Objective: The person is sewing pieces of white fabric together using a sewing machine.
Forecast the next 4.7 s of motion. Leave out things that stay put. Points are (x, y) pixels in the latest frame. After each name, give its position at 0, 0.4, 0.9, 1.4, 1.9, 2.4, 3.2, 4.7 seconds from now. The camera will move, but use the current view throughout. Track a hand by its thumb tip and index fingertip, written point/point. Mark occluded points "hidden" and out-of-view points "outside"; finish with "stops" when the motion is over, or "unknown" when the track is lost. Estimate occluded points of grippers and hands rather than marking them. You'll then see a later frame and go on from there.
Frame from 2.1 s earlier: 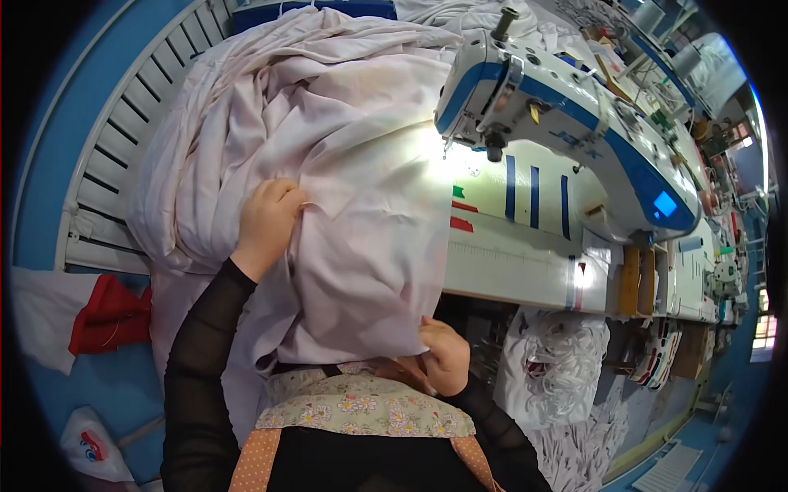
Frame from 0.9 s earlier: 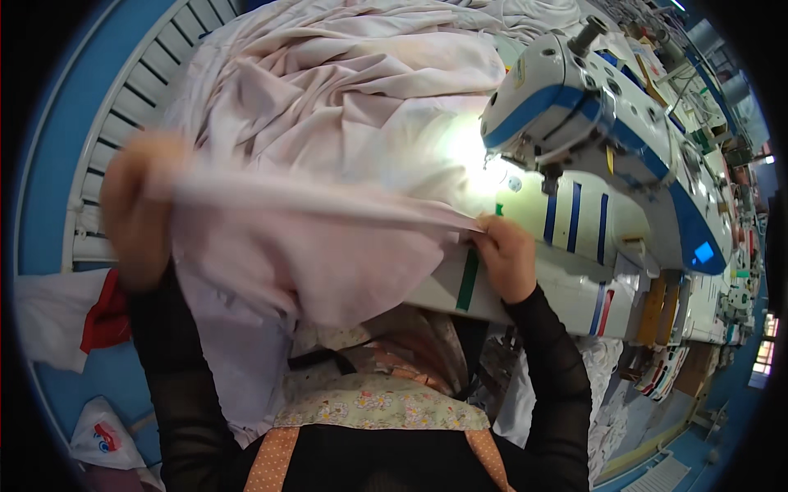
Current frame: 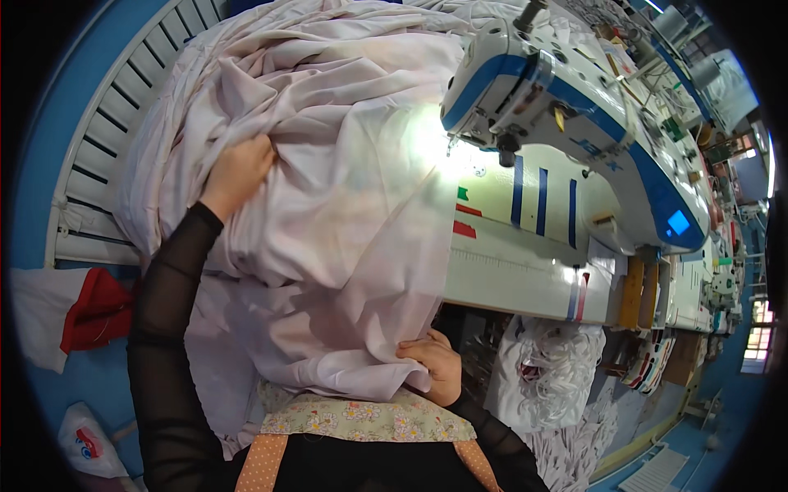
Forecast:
large pale pinkish-white fabric: (320, 191) (334, 170) (333, 185) (281, 250) (252, 258) (179, 297) (178, 314) (235, 251)
left hand: (274, 154)/(265, 153) (288, 76)/(285, 74) (342, 262)/(341, 211) (315, 362)/(300, 343) (253, 358)/(251, 357) (186, 437)/(180, 437) (203, 440)/(190, 439) (300, 361)/(320, 359)
right hand: (398, 372)/(404, 357) (413, 347)/(404, 335) (422, 327)/(414, 316) (430, 315)/(415, 307) (416, 305)/(407, 300) (273, 341)/(263, 346) (269, 363)/(256, 358) (427, 426)/(409, 420)

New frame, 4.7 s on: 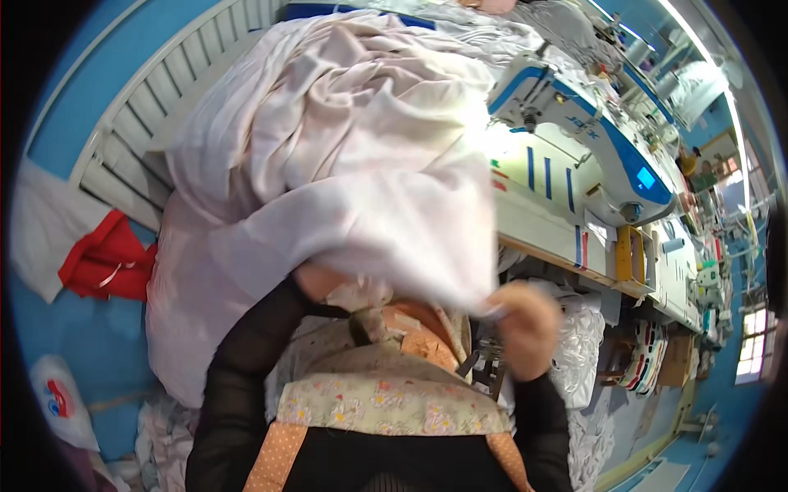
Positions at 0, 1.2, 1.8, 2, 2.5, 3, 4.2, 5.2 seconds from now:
large pale pinkish-white fabric: (351, 160) (395, 142) (414, 147) (414, 142) (423, 138) (401, 149) (341, 168) (394, 159)
left hand: (364, 288)/(383, 289) (378, 117)/(376, 112) (405, 82)/(399, 81) (394, 69)/(390, 66) (409, 122)/(404, 118) (401, 79)/(398, 74) (328, 266)/(330, 269) (360, 158)/(358, 150)
right hand: (501, 314)/(490, 301) (437, 302)/(435, 300) (464, 285)/(458, 272) (469, 277)/(464, 259) (482, 229)/(478, 215) (486, 191)/(482, 180) (452, 191)/(446, 185) (480, 309)/(472, 301)

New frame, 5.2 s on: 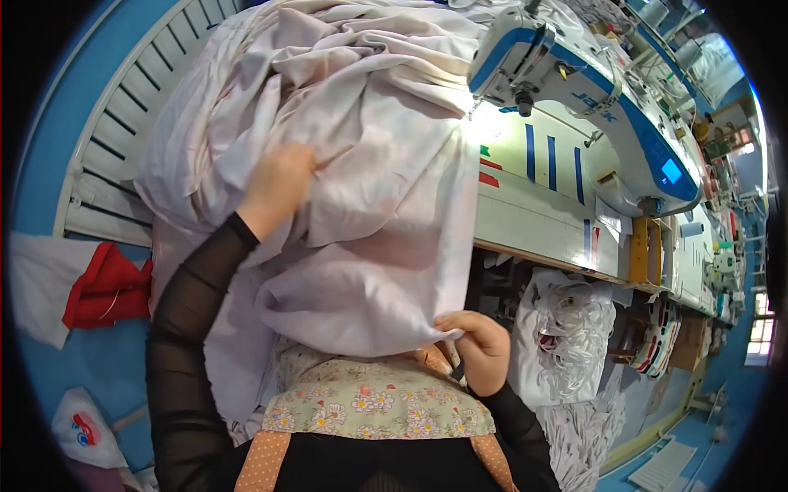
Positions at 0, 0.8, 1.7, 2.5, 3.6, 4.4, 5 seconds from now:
large pale pinkish-white fabric: (339, 166) (354, 131) (361, 128) (329, 150) (285, 187) (338, 173) (340, 126)
left hand: (308, 164)/(305, 155) (303, 86)/(300, 79) (317, 42)/(317, 37) (374, 239)/(385, 217) (292, 300)/(287, 304) (314, 176)/(300, 164) (296, 151)/(286, 152)
right hand: (456, 333)/(444, 327) (433, 310)/(423, 303) (453, 265)/(444, 251) (418, 285)/(419, 261) (367, 293)/(361, 286) (446, 351)/(431, 345) (430, 325)/(421, 321)

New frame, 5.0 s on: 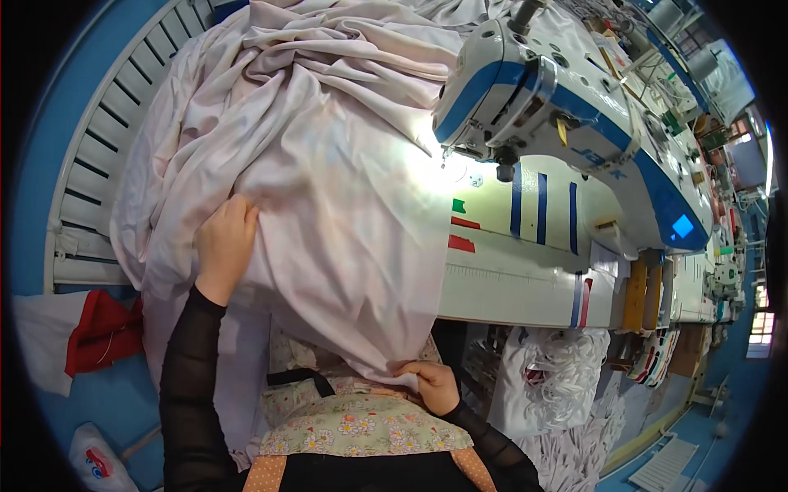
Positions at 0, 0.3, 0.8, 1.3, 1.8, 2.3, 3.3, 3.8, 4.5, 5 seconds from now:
large pale pinkish-white fabric: (302, 172) (310, 169) (322, 171) (317, 184) (299, 199) (311, 171) (299, 151) (298, 137) (292, 116) (288, 118)
left hand: (255, 208)/(244, 209) (257, 180)/(248, 181) (279, 127)/(273, 123) (285, 80)/(277, 78) (241, 187)/(239, 166) (266, 161)/(256, 141) (414, 244)/(423, 194) (402, 248)/(421, 237) (414, 171)/(431, 168) (414, 170)/(429, 168)
right hand: (410, 375)/(400, 371) (415, 363)/(400, 356) (424, 357)/(402, 346) (433, 321)/(417, 307) (436, 308)/(425, 300) (433, 326)/(429, 322) (455, 233)/(451, 225) (447, 255)/(441, 243) (478, 202)/(473, 190) (501, 197)/(495, 170)

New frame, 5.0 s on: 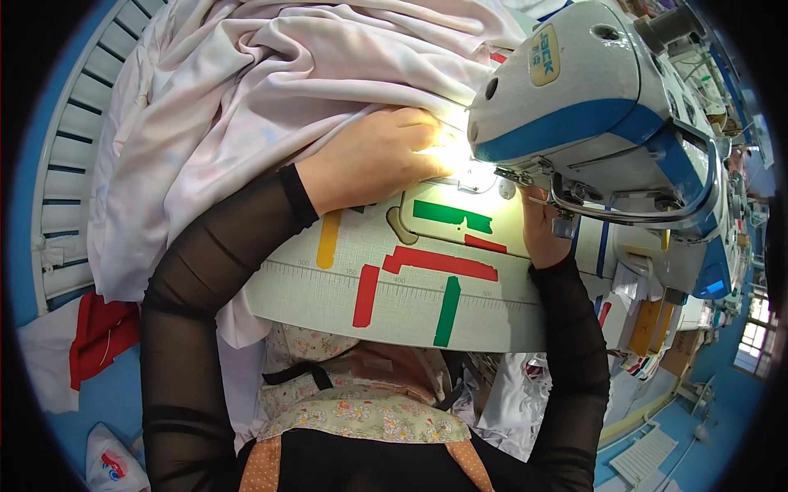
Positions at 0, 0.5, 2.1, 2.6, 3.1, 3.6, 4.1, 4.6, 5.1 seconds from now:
large pale pinkish-white fabric: (265, 105) (236, 124) (161, 221) (294, 145) (248, 198) (255, 239) (250, 213) (271, 256) (283, 249)
left hand: (431, 173)/(450, 169) (370, 172)/(374, 164) (99, 216)/(91, 201) (107, 276)/(109, 267) (98, 268)/(95, 250) (269, 276)/(250, 226) (127, 180)/(124, 165) (245, 233)/(229, 177) (243, 180)/(229, 134)
right hand: (526, 197)/(526, 169) (510, 193)/(525, 162) (583, 356)/(570, 322) (571, 291)/(564, 278) (553, 295)/(546, 289) (499, 311)/(490, 306) (437, 351)/(445, 337) (400, 373)/(399, 364) (407, 364)/(399, 362)

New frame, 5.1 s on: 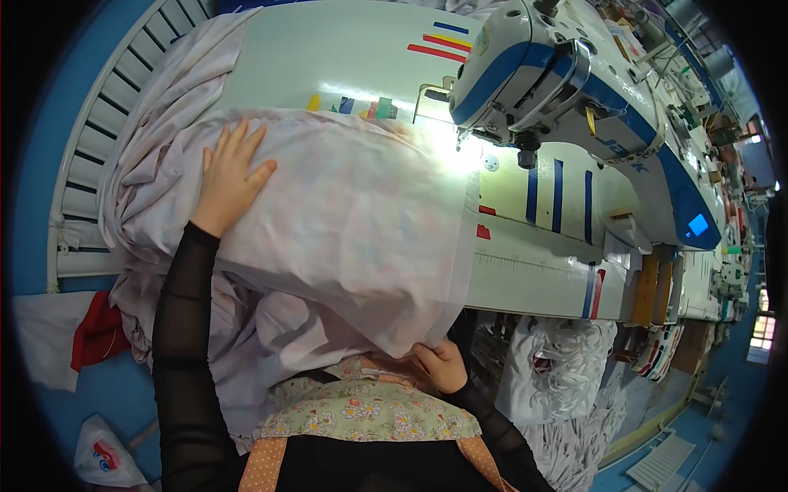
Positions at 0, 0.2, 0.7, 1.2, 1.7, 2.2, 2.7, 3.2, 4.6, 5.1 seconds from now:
large pale pinkish-white fabric: (302, 228) (306, 226) (307, 229) (310, 240) (309, 229) (286, 240) (292, 264) (285, 263) (303, 228) (355, 238)
left hand: (269, 167)/(259, 129) (271, 161)/(263, 124) (268, 159)/(262, 123) (241, 134)/(227, 125) (253, 77)/(234, 76) (406, 375)/(408, 331) (374, 380)/(374, 374) (392, 398)/(397, 390) (208, 136)/(208, 116) (373, 229)/(406, 197)
right hand: (414, 348)/(406, 346) (413, 348)/(404, 343) (412, 359)/(415, 339) (432, 371)/(430, 376) (414, 375)/(409, 374) (394, 384)/(390, 378) (406, 375)/(405, 355) (418, 384)/(411, 359) (400, 350)/(391, 340) (398, 327)/(394, 315)

